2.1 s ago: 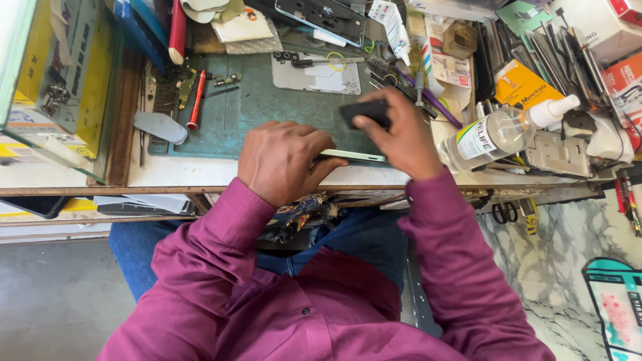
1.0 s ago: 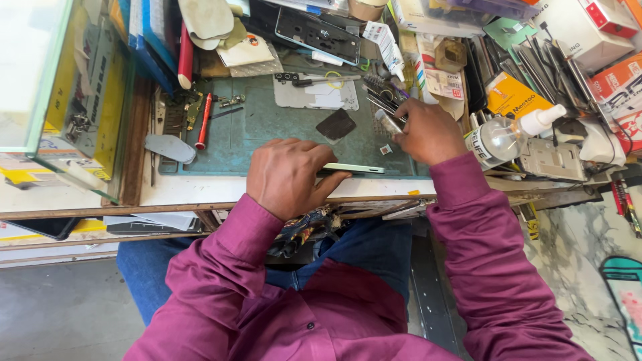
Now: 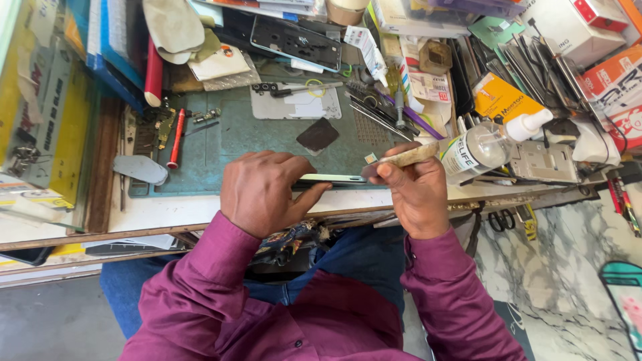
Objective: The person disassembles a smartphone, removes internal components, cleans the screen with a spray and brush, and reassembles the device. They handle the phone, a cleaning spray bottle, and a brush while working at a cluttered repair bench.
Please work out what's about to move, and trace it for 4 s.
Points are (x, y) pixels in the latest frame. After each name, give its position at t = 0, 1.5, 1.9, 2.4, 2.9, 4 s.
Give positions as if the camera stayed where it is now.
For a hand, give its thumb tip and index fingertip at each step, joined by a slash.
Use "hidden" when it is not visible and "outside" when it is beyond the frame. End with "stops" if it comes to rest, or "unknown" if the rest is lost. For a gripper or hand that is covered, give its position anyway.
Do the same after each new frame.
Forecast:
mint green smartphone: (321, 179) (321, 180) (317, 179) (313, 181) (308, 181) (296, 176)
tape-wrapped metal pry tool: (403, 158) (401, 184) (394, 198) (374, 208) (354, 216) (348, 215)
left hand: (326, 186)/(305, 178) (326, 187)/(302, 179) (324, 187)/(300, 179) (321, 189)/(298, 182) (313, 190)/(297, 182) (309, 183)/(290, 174)
right hand: (384, 167)/(389, 152) (368, 188)/(370, 177) (361, 191)/(358, 178) (344, 196)/(343, 185) (325, 200)/(325, 191) (323, 196)/(316, 185)

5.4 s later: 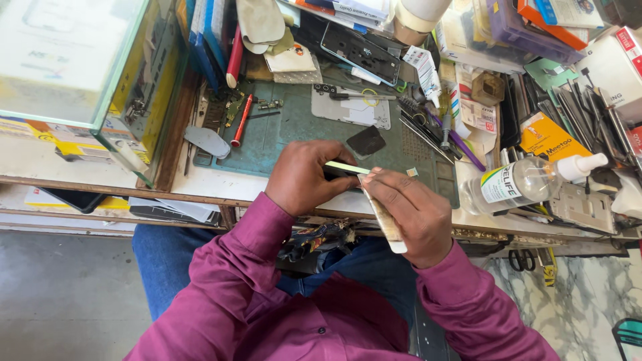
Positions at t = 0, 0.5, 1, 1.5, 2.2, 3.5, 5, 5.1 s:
mint green smartphone: (346, 169) (343, 172) (339, 169) (341, 190) (358, 194) (345, 164) (331, 158) (328, 160)
tape-wrapped metal pry tool: (384, 217) (388, 219) (341, 215) (370, 242) (352, 254) (391, 196) (318, 192) (322, 191)
left hand: (354, 182)/(349, 167) (355, 183)/(345, 171) (354, 177)/(342, 166) (337, 196)/(342, 178) (340, 207)/(337, 176) (346, 173)/(342, 157) (338, 173)/(333, 155) (339, 171)/(336, 153)
right hand: (372, 197)/(369, 179) (364, 190)/(367, 185) (350, 186)/(348, 177) (356, 208)/(359, 199) (343, 224)/(353, 220) (362, 177)/(364, 165) (347, 175)/(340, 167) (344, 174)/(339, 165)

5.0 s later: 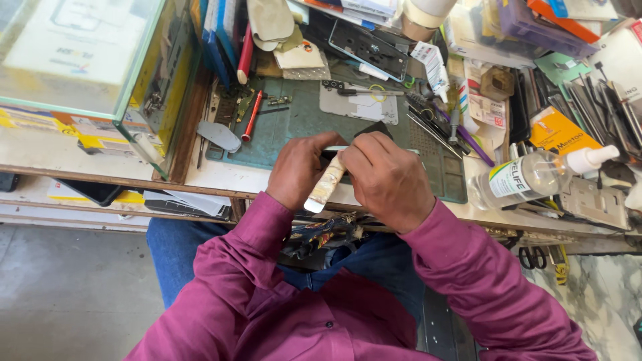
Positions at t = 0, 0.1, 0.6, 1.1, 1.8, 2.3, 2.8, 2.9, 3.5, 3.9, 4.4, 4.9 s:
mint green smartphone: (339, 150) (336, 152) (364, 160) (370, 160) (359, 176) (358, 176) (357, 173) stops
black plastic pry card: (374, 129) (374, 129) (374, 129) (374, 129) (379, 133) (382, 134) (426, 148) (413, 153) (384, 163) (384, 163) (384, 166) (388, 157)
tape-wrapped metal pry tool: (326, 183) (330, 182) (333, 185) (331, 182) (294, 191) (309, 177) (319, 161) (320, 161) (326, 162) stops
left hand: (346, 165)/(340, 148) (347, 164)/(343, 146) (353, 163)/(344, 155) (357, 166)/(345, 155) (342, 177)/(337, 165) (344, 173)/(336, 165) (345, 167)/(335, 158) stops
right hand: (354, 167)/(348, 158) (351, 166)/(347, 156) (375, 174)/(397, 160) (458, 153)/(461, 148) (378, 144)/(394, 129) (372, 144)/(402, 132) (406, 153)/(410, 130) (397, 156)/(398, 139) (368, 160)/(367, 150) (368, 159)/(370, 148) (368, 163)/(367, 153) (372, 158)/(375, 151)

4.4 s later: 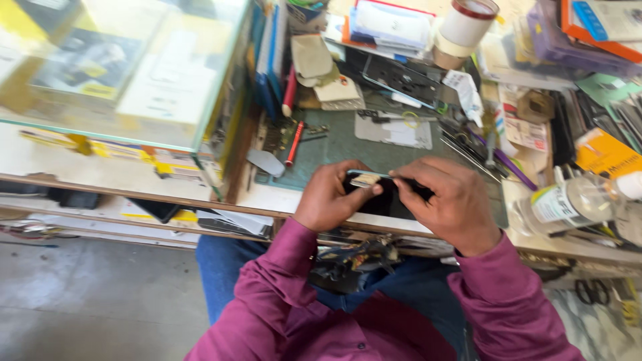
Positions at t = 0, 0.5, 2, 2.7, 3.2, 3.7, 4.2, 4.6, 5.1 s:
black plastic pry card: (414, 188) (418, 179) (448, 190) hidden hidden hidden hidden hidden hidden
tape-wrapped metal pry tool: (365, 180) (363, 180) (359, 201) (360, 202) (361, 199) (359, 197) (360, 190) (361, 177) (357, 205)
right hand: (399, 185)/(398, 175) (404, 180)/(406, 173) (439, 192)/(443, 187) (438, 193)/(442, 186) (429, 196)/(434, 188) (410, 196)/(415, 188) (392, 189)/(396, 182) (395, 185)/(391, 174) (399, 197)/(385, 178)

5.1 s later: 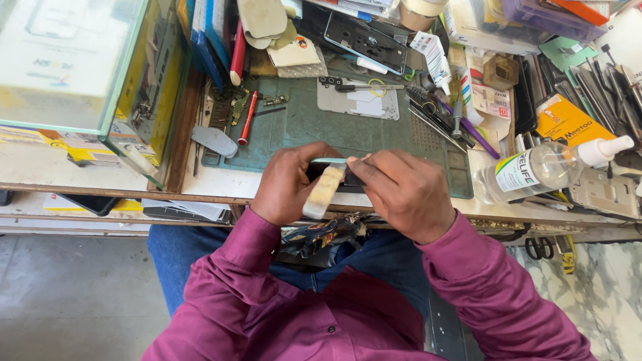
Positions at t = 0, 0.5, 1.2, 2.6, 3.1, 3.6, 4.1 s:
mint green smartphone: (346, 172) (356, 177) (335, 163) (341, 173) (329, 173) (382, 145) (395, 131)
black plastic pry card: hidden hidden hidden (357, 175) (340, 179) (424, 132) (435, 151)
tape-wrapped metal pry tool: (324, 191) (328, 207) (329, 199) (446, 120) stops
left hand: (342, 176)/(337, 163) (344, 185)/(344, 168) (344, 181)/(342, 164) (352, 178)/(342, 168) (341, 182)/(341, 166) (390, 142)/(372, 120) (409, 140)/(385, 120)
right hand: (369, 179)/(354, 160) (378, 192)/(368, 174) (338, 197)/(331, 172) (369, 177)/(358, 160) (356, 181)/(345, 161) (413, 133)/(416, 122) (419, 136)/(427, 124)

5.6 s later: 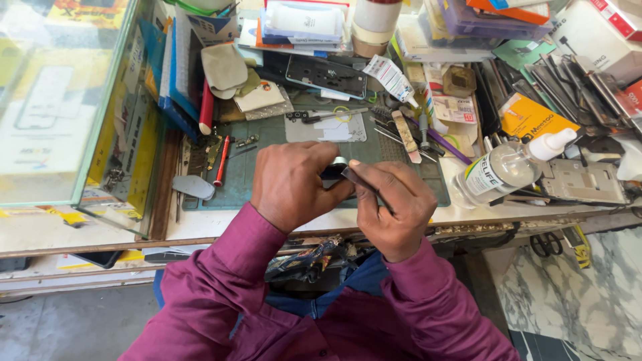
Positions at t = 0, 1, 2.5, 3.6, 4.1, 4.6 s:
mint green smartphone: (335, 169) (358, 167) (350, 177) (357, 219) stops
black plastic pry card: (361, 183) (397, 186) (406, 182) hidden hidden hidden
left hand: (352, 181)/(327, 170) (374, 176)/(345, 168) (356, 189)/(345, 168) (348, 209)/(314, 159) (353, 215)/(294, 155) (353, 215)/(300, 157)
right hand: (361, 175)/(358, 159) (376, 171)/(380, 163) (384, 177)/(390, 169) (384, 258)/(389, 264) (376, 268)/(381, 272) (373, 272)/(377, 273)

